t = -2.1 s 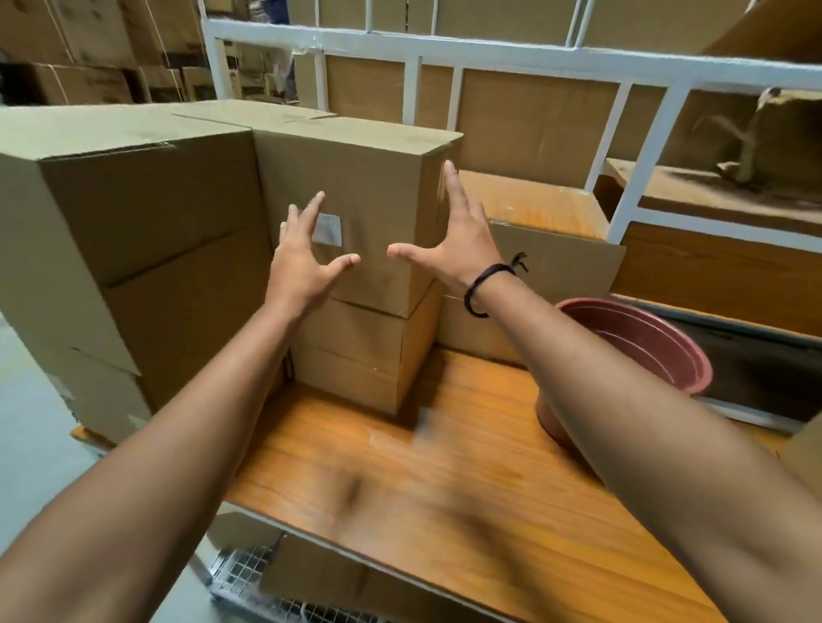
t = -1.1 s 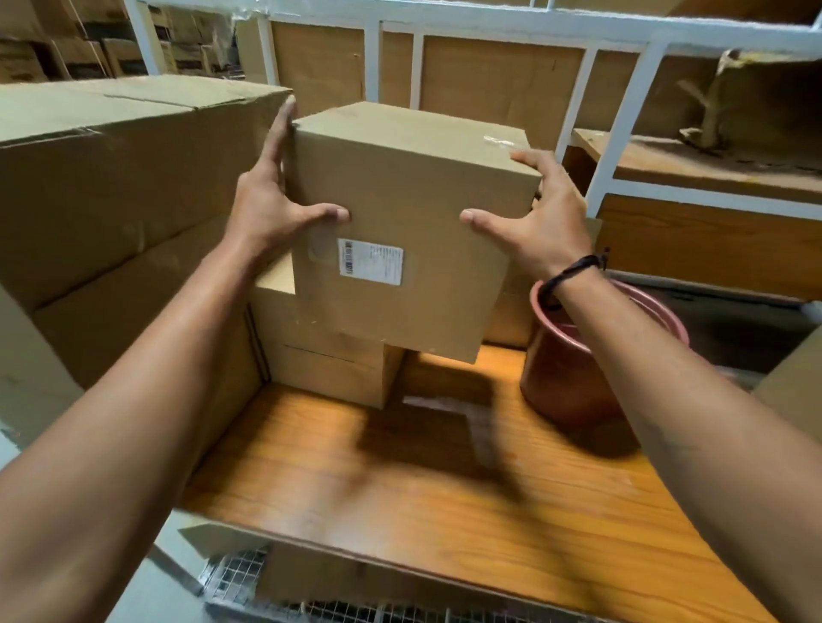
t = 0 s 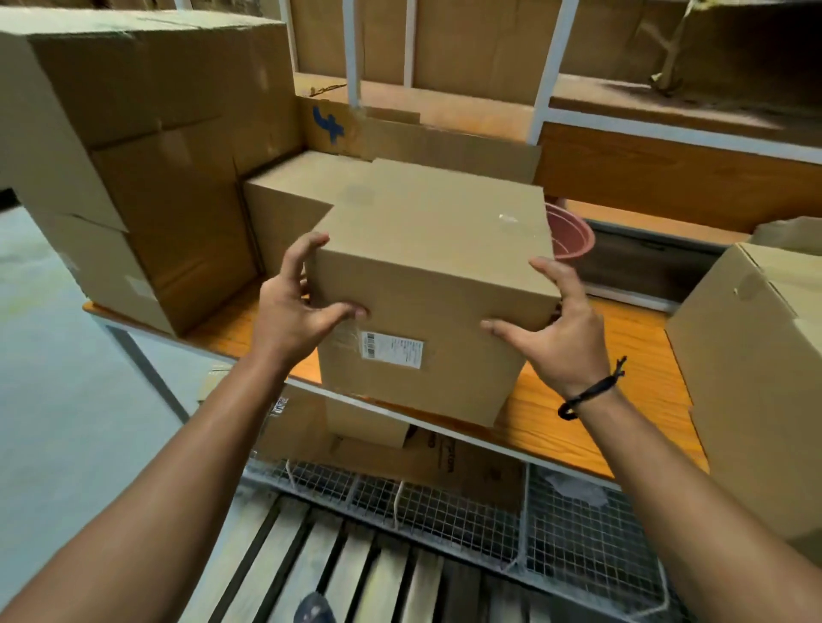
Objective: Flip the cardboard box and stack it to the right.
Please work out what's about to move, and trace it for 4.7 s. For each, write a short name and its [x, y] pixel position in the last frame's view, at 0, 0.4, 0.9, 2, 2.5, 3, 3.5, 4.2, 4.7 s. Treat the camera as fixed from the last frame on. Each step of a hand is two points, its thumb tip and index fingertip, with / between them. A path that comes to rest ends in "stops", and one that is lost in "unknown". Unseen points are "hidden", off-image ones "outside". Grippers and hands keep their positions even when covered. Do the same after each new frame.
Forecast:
cardboard box: [430, 289] [401, 320] [395, 313] [397, 286] [389, 320] [384, 315] [382, 306] stops
white barcode label: [392, 349] [392, 349] [392, 349] [392, 349] [392, 349] [392, 349] [392, 349] [367, 243] [362, 239]
left hand: [362, 310]/[324, 238] [346, 350]/[318, 291] [341, 352]/[294, 283] [342, 273]/[328, 242] [346, 267]/[334, 247] [352, 276]/[345, 245] [355, 273]/[359, 232] stops
right hand: [483, 324]/[529, 261] [441, 361]/[477, 306] [432, 376]/[493, 311] [446, 315]/[466, 272] [429, 309]/[455, 279] [421, 291]/[450, 272] [413, 267]/[431, 263] [368, 263]/[369, 251] [368, 264]/[371, 248]

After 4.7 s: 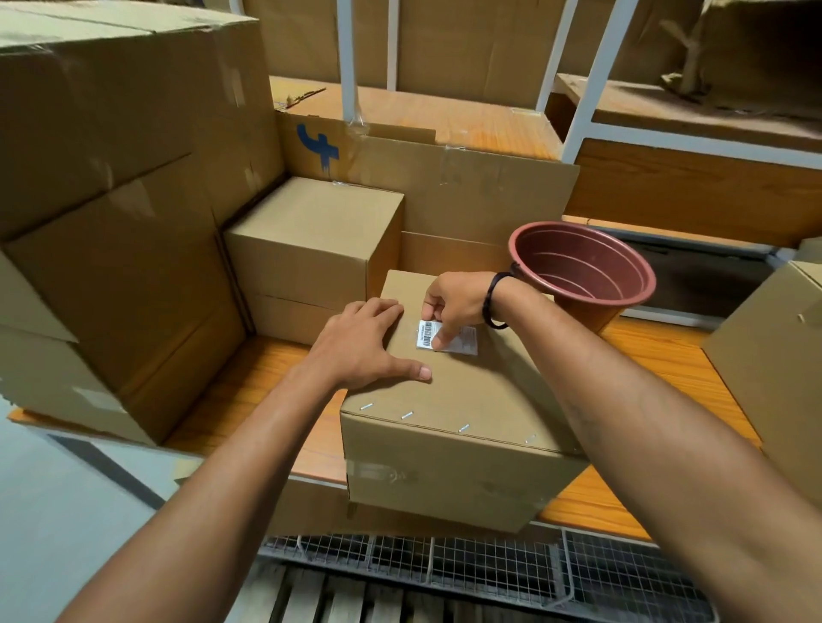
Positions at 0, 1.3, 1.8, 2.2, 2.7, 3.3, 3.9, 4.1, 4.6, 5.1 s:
cardboard box: [456, 405] [459, 408] [460, 405] [464, 402] [469, 398] [469, 397] [457, 398] [468, 412] [671, 512] [771, 514]
white barcode label: [447, 338] [445, 327] [493, 311] [554, 304] [581, 257] hidden hidden hidden hidden hidden
left hand: [433, 370]/[402, 300] [434, 370]/[403, 300] [435, 368]/[413, 301] [524, 360]/[518, 296] [526, 358]/[522, 305] [523, 355]/[521, 304] [424, 365]/[404, 314] [431, 395]/[419, 323] [637, 490]/[592, 383] [777, 481]/[668, 391]
right hand: [430, 348]/[426, 324] [420, 336]/[418, 318] [484, 309]/[491, 301] [564, 301]/[558, 292] [594, 250]/[609, 248] [561, 257]/[562, 260] [527, 366]/[537, 339] [528, 388]/[547, 348] [757, 491]/[763, 436] outside

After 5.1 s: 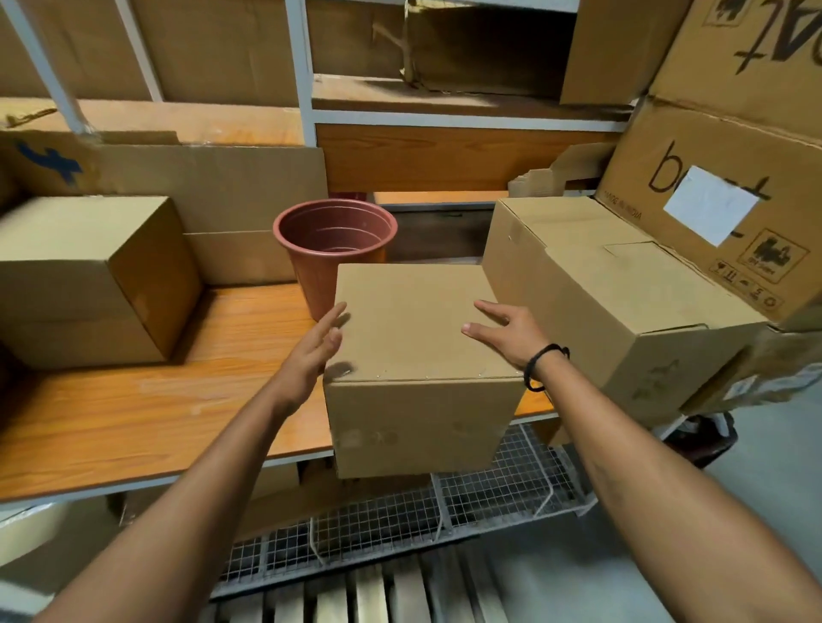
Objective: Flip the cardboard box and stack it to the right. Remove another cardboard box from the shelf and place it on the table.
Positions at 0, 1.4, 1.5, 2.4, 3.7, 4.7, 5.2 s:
cardboard box: [421, 366] [465, 337] [471, 331] [535, 129] [619, 137] [508, 144] hidden
left hand: [361, 331]/[344, 300] [414, 373]/[398, 325] [419, 354]/[406, 312] [477, 135]/[463, 87] [579, 211]/[560, 164] [319, 220]/[302, 182] [9, 318]/outside
right hand: [460, 327]/[472, 304] [520, 389]/[574, 304] [534, 379]/[592, 301] [607, 171]/[691, 102] [630, 194]/[680, 136] [360, 236]/[374, 171] [143, 313]/[141, 248]

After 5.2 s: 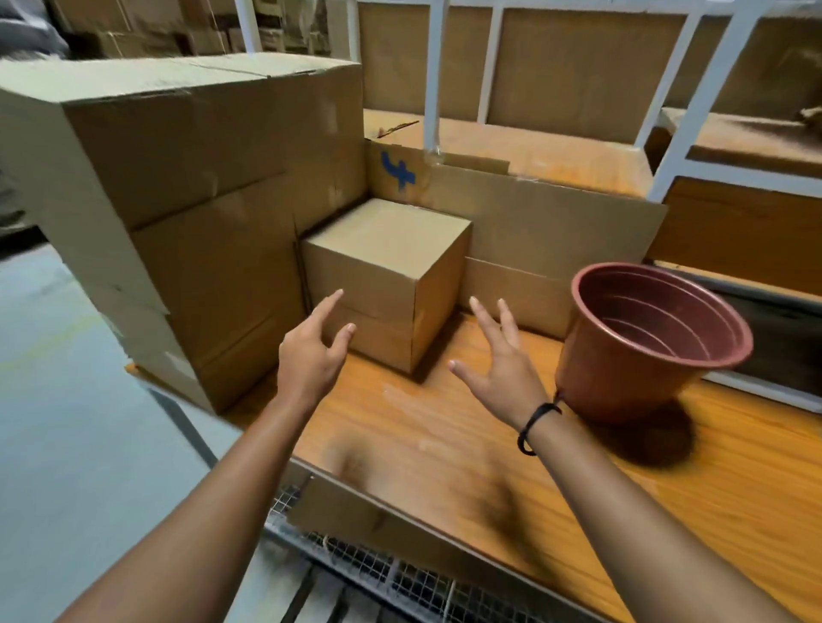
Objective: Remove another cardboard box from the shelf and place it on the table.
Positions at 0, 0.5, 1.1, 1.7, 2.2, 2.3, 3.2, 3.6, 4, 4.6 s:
cardboard box: [388, 279] [388, 279] [408, 306] [413, 308] [427, 292] [428, 310] [426, 331] [428, 307] [406, 311] [427, 329]
left hand: [350, 325]/[337, 288] [354, 300]/[341, 260] [351, 282]/[354, 269] [343, 290]/[346, 276] [372, 294]/[362, 233] [373, 316]/[357, 248] [356, 345]/[342, 311] [360, 295]/[349, 256] [410, 297]/[412, 263] [436, 325]/[453, 314]
right hand: [449, 362]/[473, 296] [379, 284]/[413, 245] [433, 331]/[457, 298] [445, 288]/[486, 264] [448, 326]/[501, 276] [445, 345]/[501, 293] [468, 357]/[506, 328] [442, 304]/[478, 290] [463, 343]/[485, 330] [473, 350]/[498, 312]

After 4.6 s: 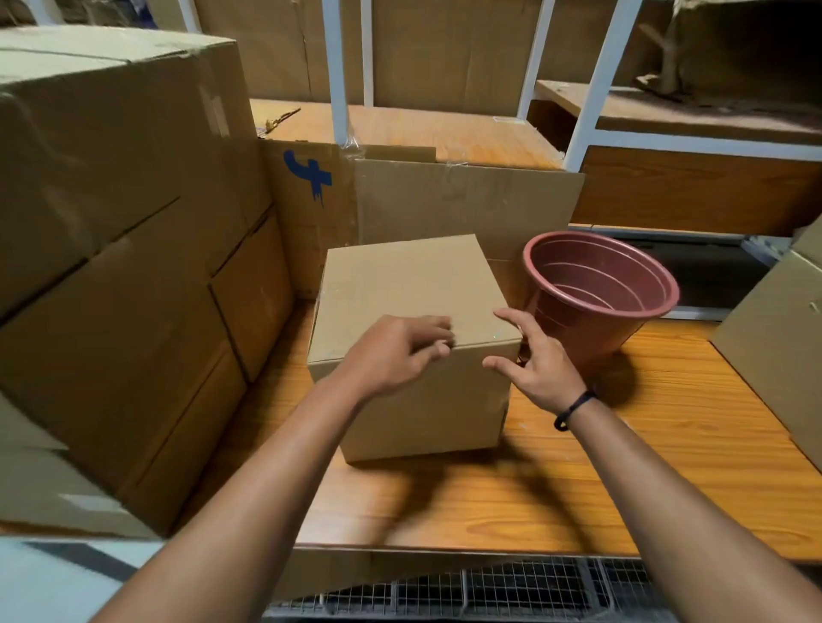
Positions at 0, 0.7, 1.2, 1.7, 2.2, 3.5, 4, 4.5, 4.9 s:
cardboard box: [411, 347] [420, 332] [414, 334] [412, 339] [417, 349] [410, 367] stops
white barcode label: hidden hidden hidden [372, 282] [372, 282] [372, 282] [342, 302] [344, 297] [354, 290]
left hand: [444, 346]/[453, 328] [371, 309]/[347, 270] [345, 320]/[314, 269] [343, 353]/[336, 308] [343, 309]/[338, 286] [385, 333]/[352, 281] [383, 331]/[352, 280] [384, 336]/[354, 279] [382, 348]/[350, 280]
right hand: [483, 360]/[493, 313] [471, 312]/[486, 272] [459, 380]/[492, 315] [469, 339]/[479, 298] [483, 321]/[480, 299] [404, 287]/[400, 296] [386, 287]/[392, 292] [375, 289]/[385, 288] [407, 296]/[410, 274]

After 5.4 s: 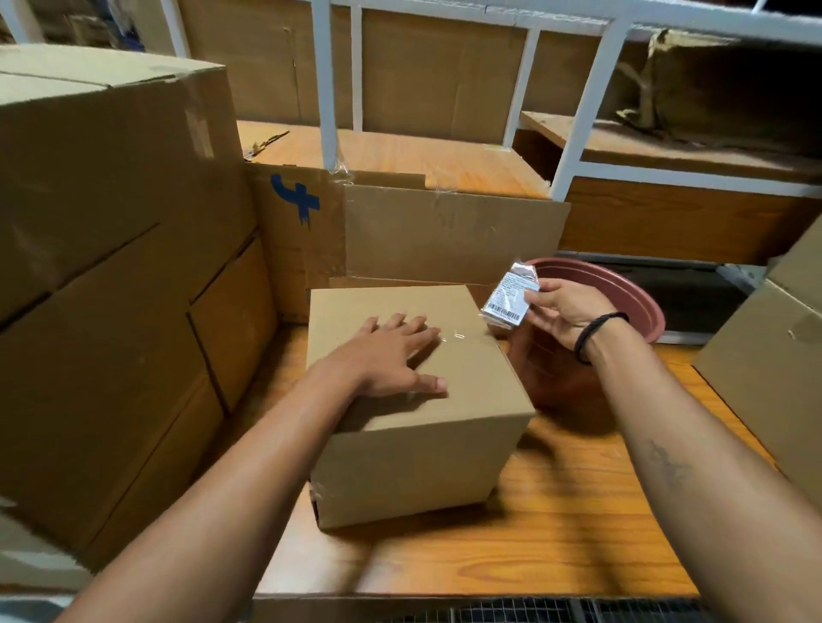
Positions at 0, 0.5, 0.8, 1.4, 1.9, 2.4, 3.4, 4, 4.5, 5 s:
cardboard box: [408, 405] [410, 397] [414, 393] [412, 399] [405, 401] [409, 402] [394, 396] [363, 387] [396, 415] [395, 416]
white barcode label: [510, 297] [611, 289] hidden hidden hidden hidden hidden hidden hidden hidden
left hand: [447, 378]/[442, 322] [497, 374]/[481, 316] [498, 377]/[478, 318] [373, 392]/[322, 322] [366, 389]/[318, 319] [362, 381]/[316, 318] [449, 417]/[413, 319] [368, 392]/[360, 316] [330, 437]/[311, 376] [334, 461]/[306, 395]
right hand: [523, 299]/[524, 284] [581, 295]/[599, 283] [564, 299]/[574, 291] [387, 345]/[365, 328] [368, 352]/[358, 324] [448, 334]/[466, 301] [403, 291]/[424, 260] [431, 382]/[428, 335] [454, 382]/[463, 348] [460, 463]/[476, 397]

